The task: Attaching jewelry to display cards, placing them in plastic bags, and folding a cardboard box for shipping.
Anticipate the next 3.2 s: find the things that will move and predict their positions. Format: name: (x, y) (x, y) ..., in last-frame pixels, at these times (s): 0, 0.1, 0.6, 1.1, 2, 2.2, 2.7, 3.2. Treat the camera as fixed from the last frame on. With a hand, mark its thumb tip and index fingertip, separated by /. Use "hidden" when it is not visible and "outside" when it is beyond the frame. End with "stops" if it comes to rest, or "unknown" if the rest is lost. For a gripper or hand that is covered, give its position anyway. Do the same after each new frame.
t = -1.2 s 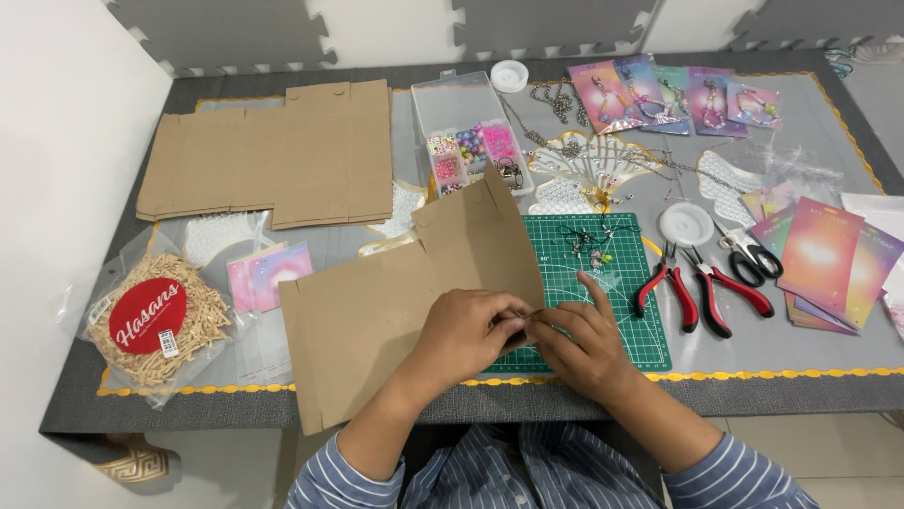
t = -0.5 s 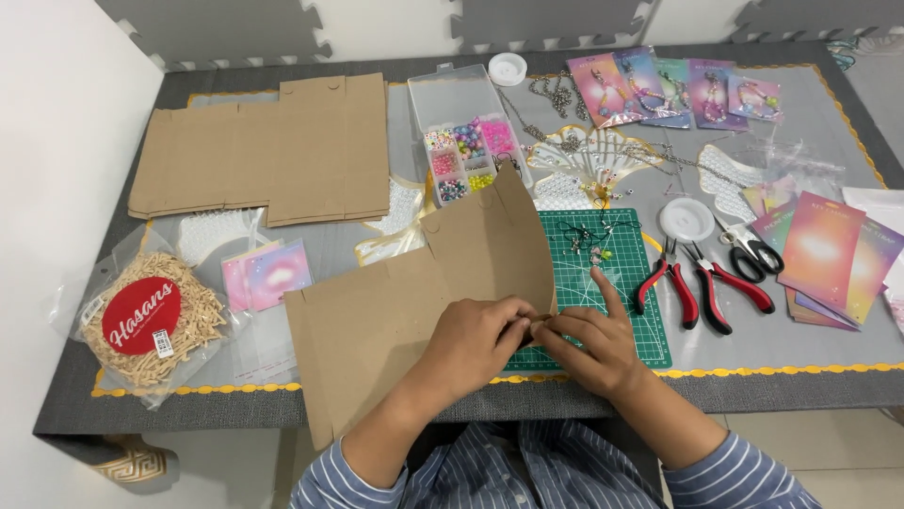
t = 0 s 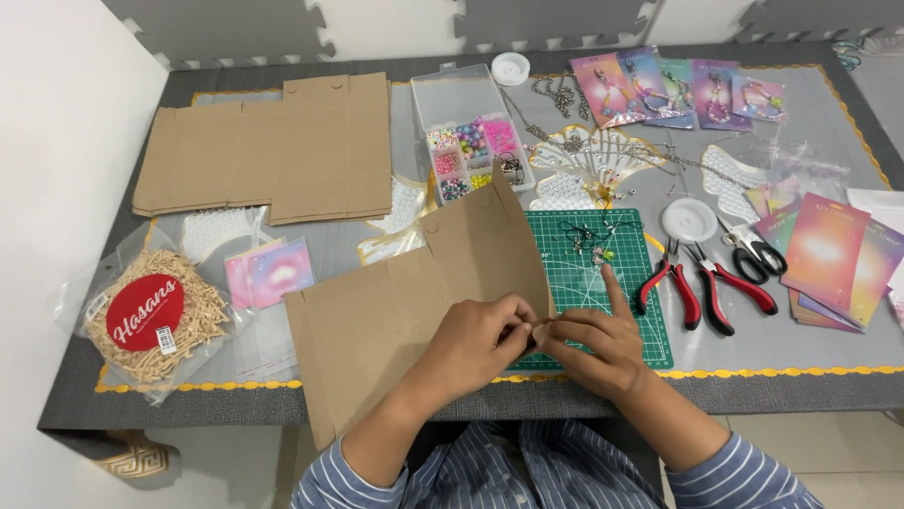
left hand: (527, 328)/(530, 320) (528, 328)/(530, 322) (529, 325)/(536, 318) (530, 321)/(543, 307) (535, 342)/(536, 322) (533, 340)/(540, 328) (493, 362)/(489, 336) (479, 379)/(477, 357)
right hand: (543, 337)/(536, 345) (545, 340)/(544, 350) (544, 333)/(543, 347) (542, 326)/(541, 341) (546, 333)/(546, 320) (546, 328)/(551, 330) (507, 345)/(508, 343) (489, 352)/(489, 354)

